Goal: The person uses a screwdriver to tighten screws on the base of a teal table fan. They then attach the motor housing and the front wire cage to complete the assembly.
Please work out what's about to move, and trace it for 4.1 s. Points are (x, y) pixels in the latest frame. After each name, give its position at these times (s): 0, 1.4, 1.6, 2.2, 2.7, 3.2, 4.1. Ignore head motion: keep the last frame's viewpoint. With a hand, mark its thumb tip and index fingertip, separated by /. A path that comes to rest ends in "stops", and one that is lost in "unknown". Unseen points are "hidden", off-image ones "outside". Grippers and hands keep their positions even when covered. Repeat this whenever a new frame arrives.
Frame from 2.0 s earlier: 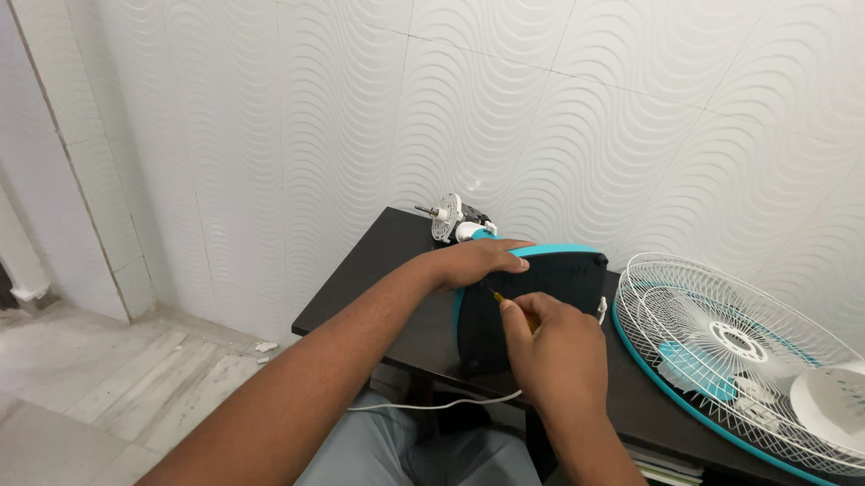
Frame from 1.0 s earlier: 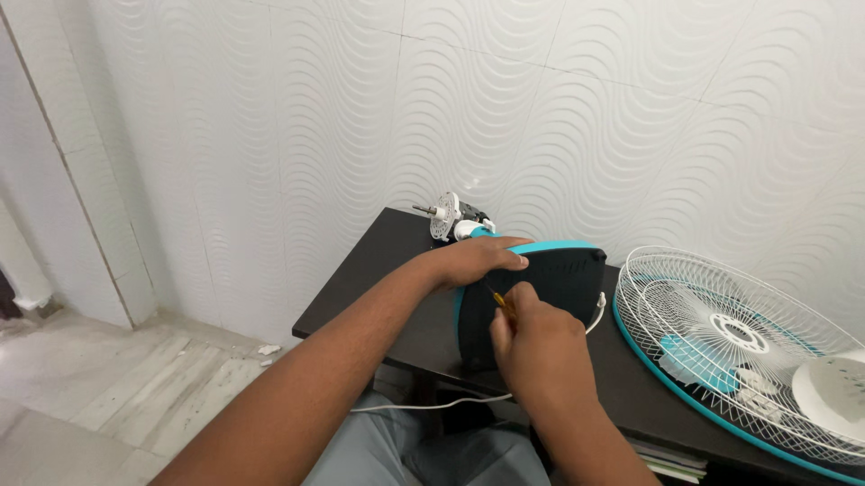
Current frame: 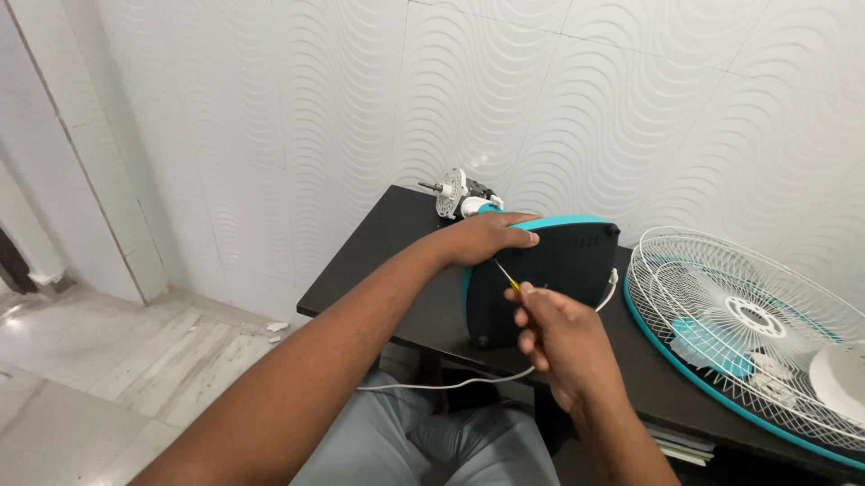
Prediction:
yellow-handled screwdriver: (515, 286) (496, 366) (494, 363) (485, 353) (485, 350) (484, 350) (487, 342)
left hand: (531, 243)/(540, 224) (493, 300)/(480, 305) (492, 299)/(479, 302) (493, 300)/(474, 308) (490, 299)/(474, 306) (492, 299)/(478, 304) (494, 295)/(484, 296)
right hand: (529, 291)/(510, 304) (492, 375)/(499, 356) (491, 374)/(499, 355) (491, 381)/(486, 355) (493, 376)/(488, 346) (486, 375)/(488, 346) (491, 343)/(481, 343)

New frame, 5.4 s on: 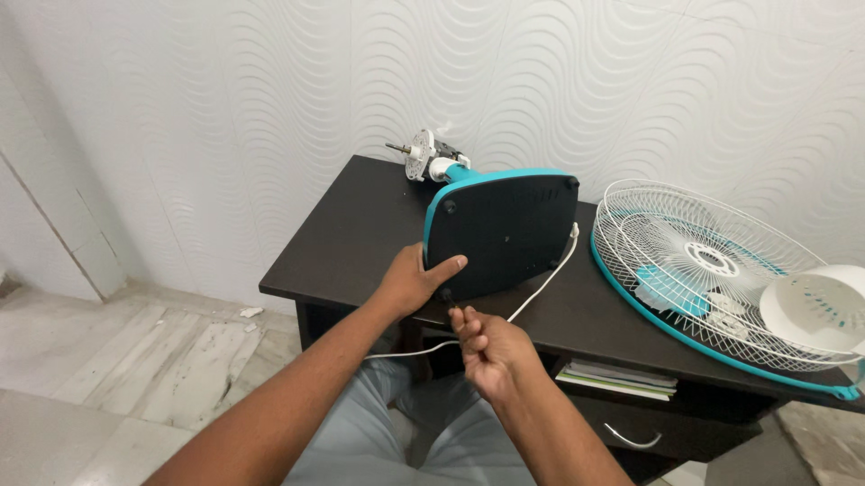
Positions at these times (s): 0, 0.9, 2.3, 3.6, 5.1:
teal table fan body: (496, 227) (497, 230) (481, 233) (399, 235) (411, 230)
yellow-handled screwdriver: (456, 309) (456, 309) (589, 278) (551, 273) hidden
left hand: (463, 260)/(453, 264) (462, 262)/(454, 267) (447, 254)/(433, 265) (298, 189)/(328, 213) (374, 208)/(376, 199)
right hand: (471, 306)/(461, 309) (464, 312)/(455, 310) (564, 265)/(568, 276) (537, 277)/(533, 298) (576, 277)/(578, 286)

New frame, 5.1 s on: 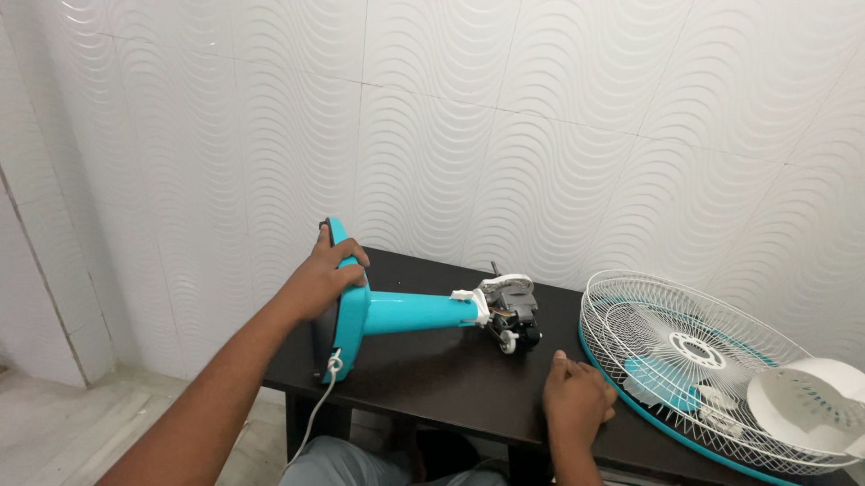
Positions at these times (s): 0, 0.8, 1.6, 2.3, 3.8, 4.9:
teal table fan body: (399, 312) (387, 312) (373, 311) (364, 314) (354, 312) (340, 318)
white plastic motor housing: (808, 409) (808, 409) (808, 409) (808, 409) outside (566, 454)
left hand: (365, 290)/(367, 282) (475, 306)/(462, 310) (469, 316)/(460, 310) (443, 357)/(454, 322) (436, 340)/(451, 312) (428, 350)/(434, 324)
right hand: (558, 357)/(562, 366) (519, 348)/(560, 332) (518, 353)/(558, 336) outside outside outside/(606, 453)

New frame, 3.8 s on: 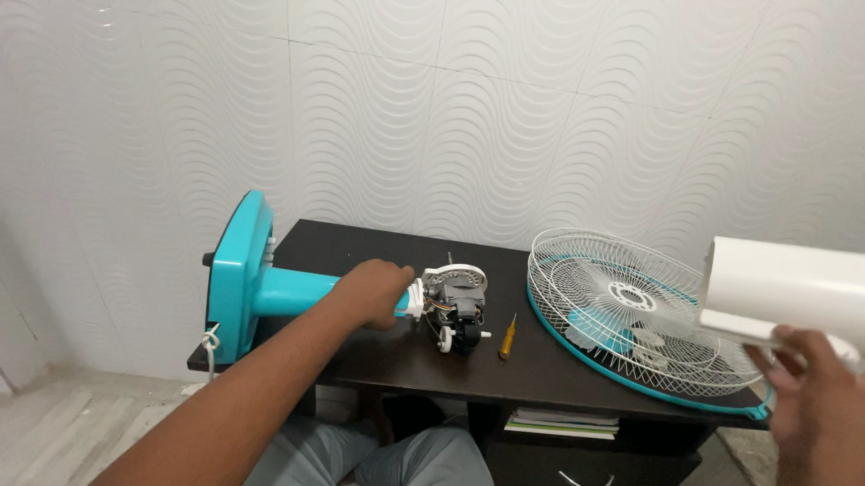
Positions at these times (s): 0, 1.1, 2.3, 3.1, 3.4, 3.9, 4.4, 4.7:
teal table fan body: (297, 292) (281, 299) (303, 322) (371, 329) (364, 317) (379, 311) (411, 294) (414, 301)
white plastic motor housing: (787, 297) (518, 409) (550, 340) (488, 166) (461, 150) (467, 135) stops
left hand: (386, 313)/(399, 285) (376, 323)/(382, 297) (440, 315)/(435, 270) (473, 234)/(427, 221) (453, 223)/(398, 212) (450, 230)/(402, 202) (425, 185)/(394, 135) (450, 209)/(407, 147)
right hand: (774, 347)/(813, 334) (505, 448)/(552, 403) (517, 393)/(572, 311) (468, 229)/(590, 104) (455, 203)/(555, 88) (460, 179)/(538, 102) (430, 132)/(500, 94) (396, 126)/(493, 96)

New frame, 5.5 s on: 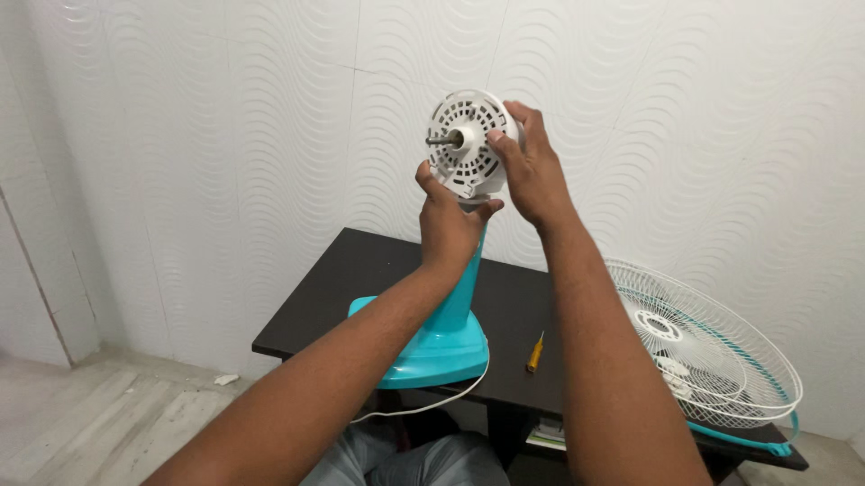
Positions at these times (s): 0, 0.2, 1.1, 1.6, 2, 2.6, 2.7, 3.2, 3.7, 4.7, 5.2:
teal table fan body: (451, 308) (456, 329) (453, 411) (456, 412) (456, 411) (459, 410) (458, 409) (458, 413) (459, 415) (465, 423) (457, 428)
white plastic motor housing: (503, 139) (506, 177) (502, 257) (498, 262) (497, 262) (499, 262) (499, 262) (497, 266) (499, 267) (516, 274) (519, 267)
left hand: (500, 204)/(427, 164) (496, 239)/(437, 199) (508, 281)/(458, 222) (507, 282)/(461, 226) (508, 282)/(462, 227) (509, 283)/(463, 226) (509, 282)/(462, 227) (510, 286)/(462, 231) (510, 287)/(464, 233) (518, 302)/(464, 238) (534, 327)/(451, 233)
right hand: (498, 133)/(507, 108) (494, 168)/(510, 157) (511, 254)/(501, 229) (552, 272)/(569, 252) (560, 467)/outside outside outside outside outside (529, 237)/(503, 253) (534, 242)/(513, 258)

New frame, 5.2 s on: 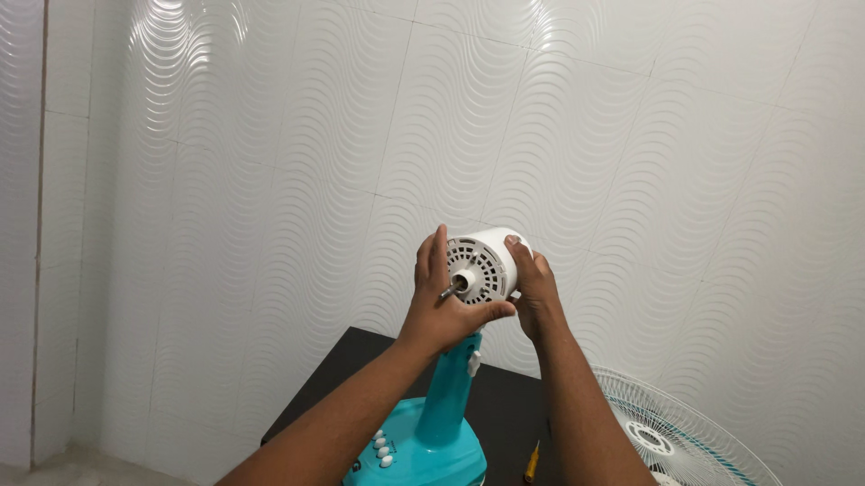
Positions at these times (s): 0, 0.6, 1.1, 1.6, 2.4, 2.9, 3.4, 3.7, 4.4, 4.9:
white plastic motor housing: (500, 261) (507, 264) (507, 267) (505, 267) (503, 264) (501, 262) (498, 262) (492, 264) (481, 265) (480, 266)
left hand: (513, 314)/(437, 229) (514, 313)/(449, 232) (512, 316)/(455, 237) (510, 317)/(452, 235) (505, 316)/(457, 238) (502, 317)/(454, 236) (462, 313)/(458, 232) (463, 254)/(477, 227) (488, 265)/(493, 245) (489, 260)/(491, 238)
right hand: (513, 237)/(495, 253) (528, 237)/(507, 245) (526, 241)/(505, 251) (527, 245)/(518, 254) (492, 273)/(515, 242) (483, 273)/(515, 241) (484, 275)/(503, 235) (481, 278)/(497, 237) (482, 273)/(501, 239) (488, 264)/(495, 237)

